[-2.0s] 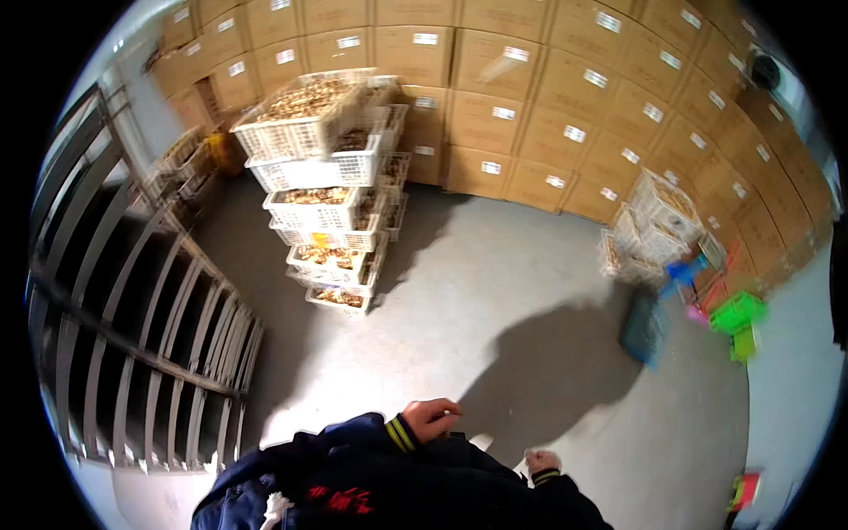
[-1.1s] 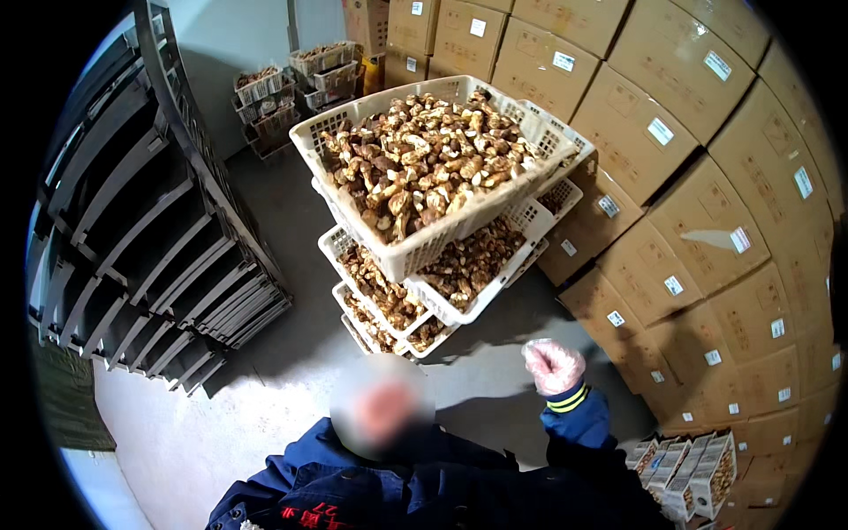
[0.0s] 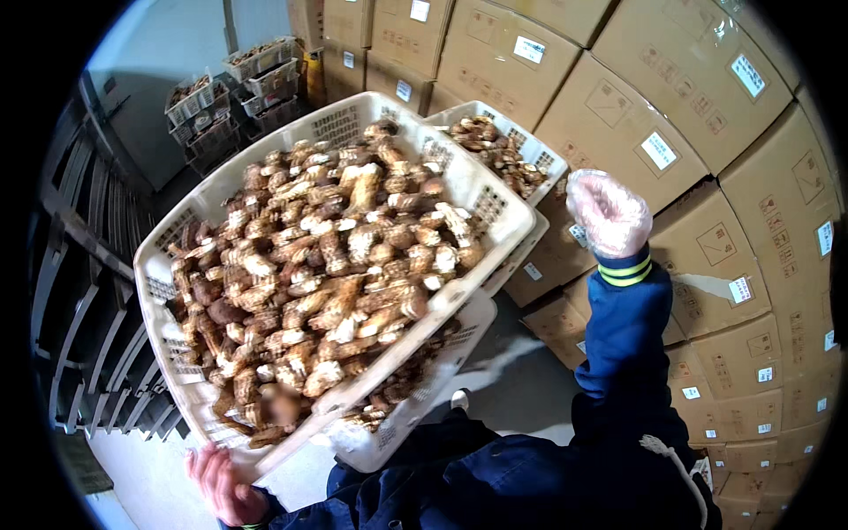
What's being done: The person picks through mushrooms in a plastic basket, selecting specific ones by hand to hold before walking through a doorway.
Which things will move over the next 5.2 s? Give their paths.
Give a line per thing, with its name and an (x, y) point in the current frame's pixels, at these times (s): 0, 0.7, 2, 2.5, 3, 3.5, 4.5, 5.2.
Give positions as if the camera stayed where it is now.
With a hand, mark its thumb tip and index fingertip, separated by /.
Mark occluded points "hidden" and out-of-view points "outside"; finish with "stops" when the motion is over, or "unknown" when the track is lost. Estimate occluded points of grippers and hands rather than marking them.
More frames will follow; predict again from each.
cream plastic basket of mushrooms: (325, 272) (296, 282) stops
left hand: (236, 484)/(223, 462) (493, 376)/(497, 371) (506, 443)/(505, 443) outside outside (164, 491)/(165, 500) (98, 476)/(100, 478) unknown
right hand: (571, 196)/(570, 190) (583, 253)/(581, 248) (492, 385)/(483, 385) (400, 510)/(395, 505) (280, 522)/(277, 517) (185, 417)/(188, 413) (139, 430)/(139, 432) (119, 445)/(120, 449)

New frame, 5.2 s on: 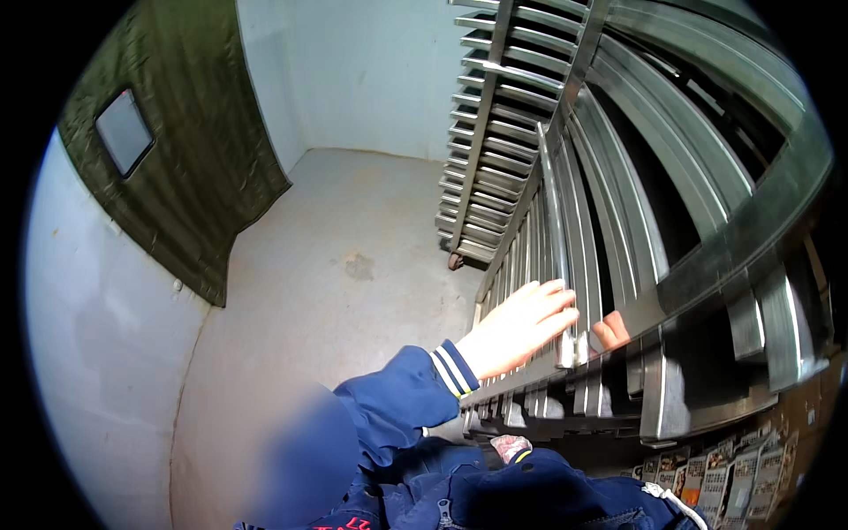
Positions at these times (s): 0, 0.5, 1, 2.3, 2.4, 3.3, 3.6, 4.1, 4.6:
steel tray rack trolley: (636, 238) (651, 278) (607, 279) (557, 335) (563, 335) (625, 250) (616, 254) stops
left hand: (548, 331)/(570, 314) (578, 333)/(579, 333) (579, 340)/(584, 335) (564, 204)/(568, 202) (563, 202)/(568, 200) (481, 150)/(489, 132) (414, 324)/(418, 313) (611, 463)/(618, 460) (682, 462)/(681, 460)
right hand: (495, 445)/(495, 452) (440, 456)/(435, 463) (385, 464)/(385, 464) (568, 277)/(574, 287) (568, 277)/(574, 285) (455, 454)/(461, 446) (536, 504)/(534, 494) outside (700, 489)/(703, 485)

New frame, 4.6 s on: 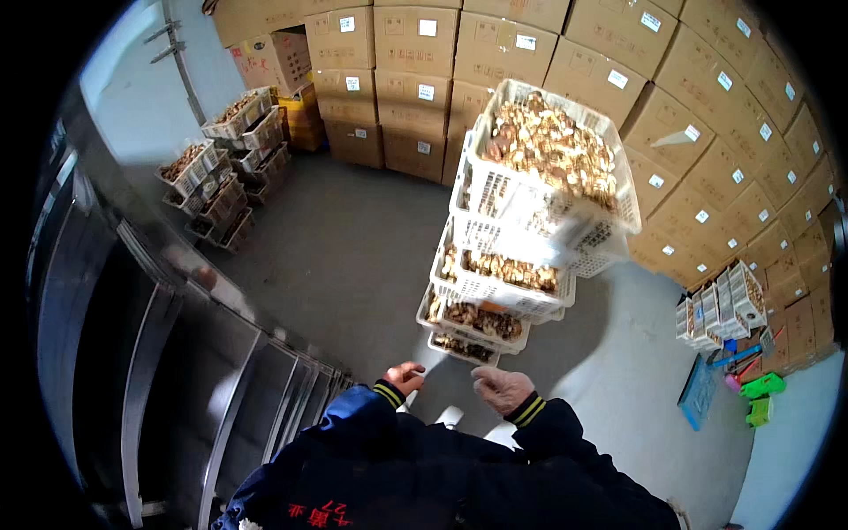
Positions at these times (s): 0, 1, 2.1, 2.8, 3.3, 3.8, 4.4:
left hand: (421, 382)/(422, 373) (368, 275)/(367, 273) (292, 236)/(293, 237) (251, 181)/(251, 184) (230, 157)/(231, 158) (225, 149)/(224, 152) (229, 145)/(227, 150)
right hand: (480, 390)/(477, 378) (498, 296)/(501, 302) (389, 212)/(389, 218) (363, 152)/(367, 152) (285, 128)/(285, 129) (243, 109)/(249, 106) (228, 120)/(229, 120)

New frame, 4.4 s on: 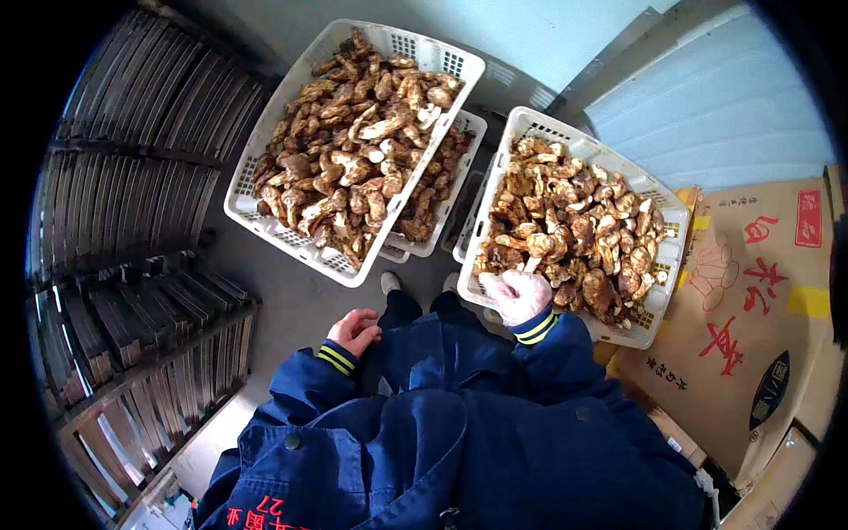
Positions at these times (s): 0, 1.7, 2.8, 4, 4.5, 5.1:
white plastic basket of mushrooms: (355, 146) (388, 141) (464, 161) stops
brown mushroom with pale stem: hidden hidden hidden (354, 107) (318, 169) (317, 176)
left hand: (375, 329)/(375, 315) (283, 161)/(293, 155) (298, 268)/(300, 271) (290, 261)/(291, 261) (284, 262)/(285, 261) (279, 262)/(280, 263)
right hand: (490, 288)/(490, 290) (555, 135)/(556, 133) (295, 236)/(298, 235) (356, 111)/(364, 105) (320, 160)/(318, 164) (358, 142)/(373, 125)

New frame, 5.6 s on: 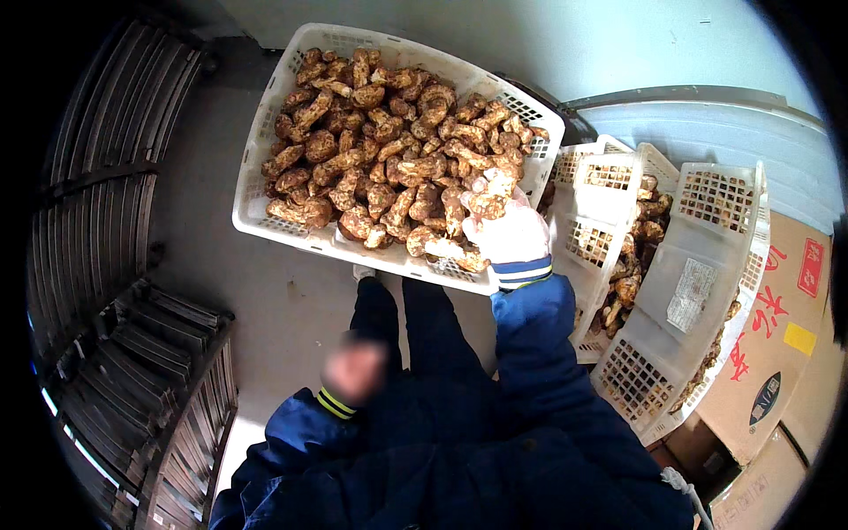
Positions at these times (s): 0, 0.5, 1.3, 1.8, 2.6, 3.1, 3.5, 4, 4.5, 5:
brown mushroom: (485, 200) (479, 246) hidden hidden hidden hidden hidden hidden hidden hidden
brown mushroom: hidden hidden hidden (431, 183) (429, 97) (483, 116) hidden hidden hidden hidden
brown mushroom: hidden hidden hidden hidden hidden hidden hidden (491, 124) (423, 83) (420, 77)
left hand: (369, 365)/(372, 362) (374, 357)/(373, 355) (362, 349)/(361, 357) (356, 344)/(352, 354) (351, 343)/(346, 353) (366, 347)/(364, 351) (371, 347)/(369, 347) (365, 349)/(365, 343) (362, 354)/(362, 367) (352, 357)/(351, 362)
right hand: (514, 202)/(492, 184) (471, 252)/(479, 238) (482, 216)/(487, 207) (430, 183)/(440, 173) (427, 113)/(429, 84) (474, 127)/(503, 96) (359, 106)/(366, 72) (479, 139)/(487, 118) (466, 112)/(463, 84) (449, 158)/(461, 130)

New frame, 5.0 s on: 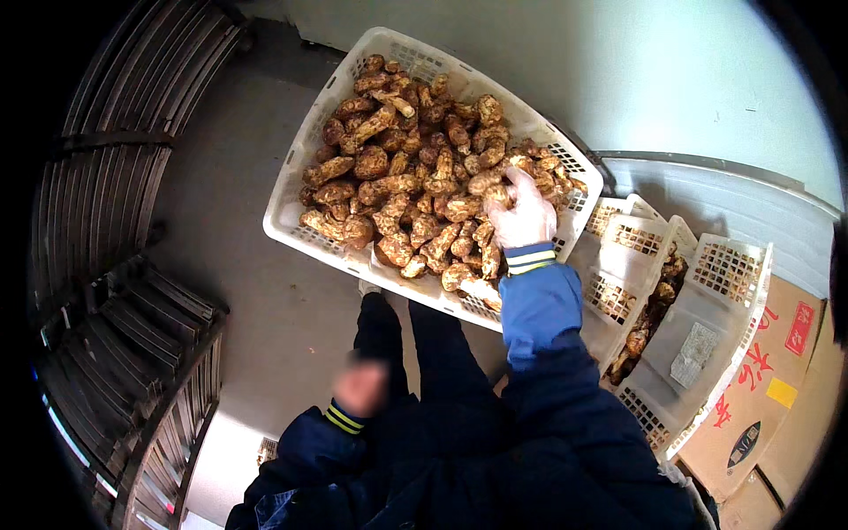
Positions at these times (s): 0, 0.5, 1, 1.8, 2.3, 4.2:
brown mushroom: (500, 197) (517, 227) (486, 237) hidden hidden hidden
brown mushroom: hidden hidden hidden (458, 241) (402, 245) hidden
right hand: (499, 201)/(514, 175) (534, 236)/(511, 212) (482, 249)/(510, 223) (457, 259)/(475, 232) (463, 229)/(472, 201) (453, 246)/(462, 231)

